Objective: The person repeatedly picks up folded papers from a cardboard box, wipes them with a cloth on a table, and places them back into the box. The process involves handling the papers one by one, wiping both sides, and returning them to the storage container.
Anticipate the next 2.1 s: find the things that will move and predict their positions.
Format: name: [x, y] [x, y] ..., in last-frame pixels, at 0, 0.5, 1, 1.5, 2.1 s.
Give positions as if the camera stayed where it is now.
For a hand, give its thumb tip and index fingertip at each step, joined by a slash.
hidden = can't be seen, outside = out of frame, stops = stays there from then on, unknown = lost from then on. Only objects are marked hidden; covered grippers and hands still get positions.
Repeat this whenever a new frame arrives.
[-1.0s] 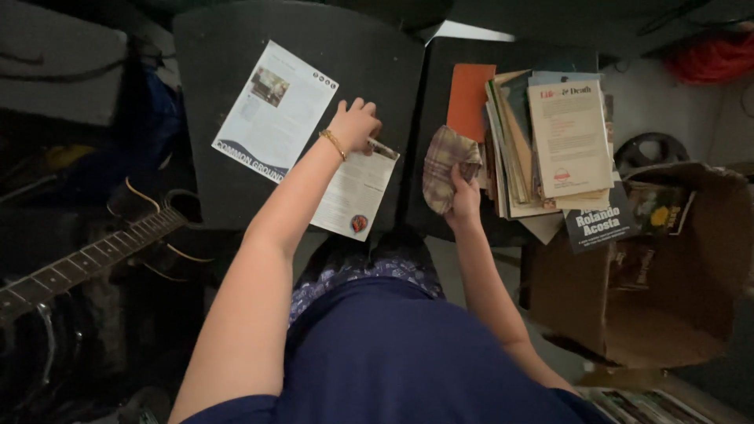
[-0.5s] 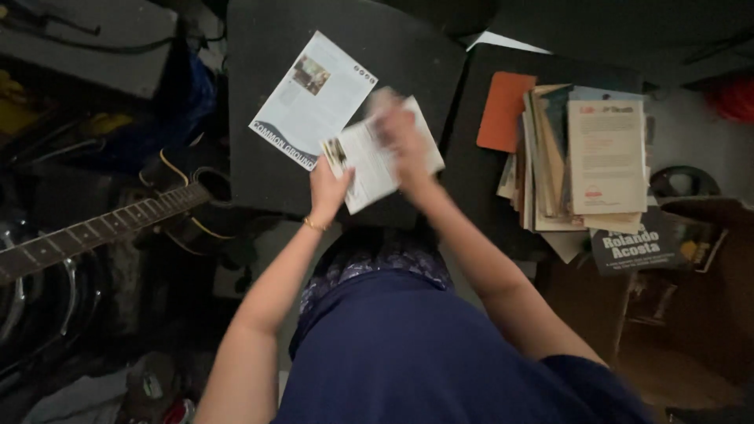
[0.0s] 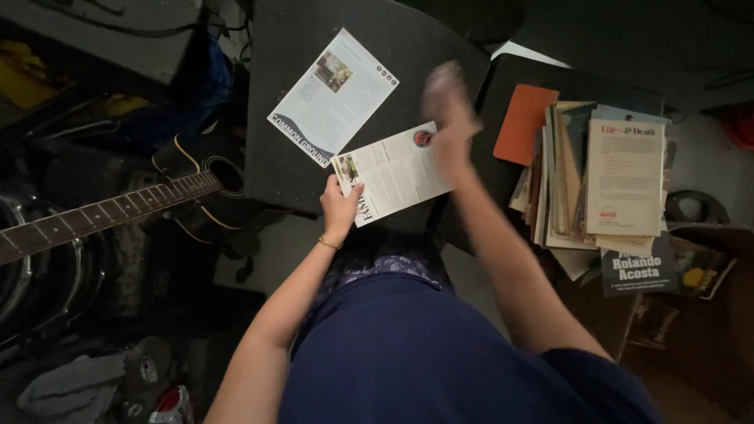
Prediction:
folded printed paper: [392, 173] [409, 138] [418, 183] [392, 169] [395, 191]
plaid cloth: [445, 97] [497, 109] [366, 192] [372, 199] [482, 162]
left hand: [359, 188]/[348, 184] [373, 162]/[382, 155] [374, 221]/[380, 218] [373, 221]/[380, 211] [405, 174]/[420, 126]
right hand: [445, 102]/[432, 91] [497, 116]/[495, 104] [375, 208]/[357, 179] [386, 187]/[368, 180] [484, 165]/[490, 152]

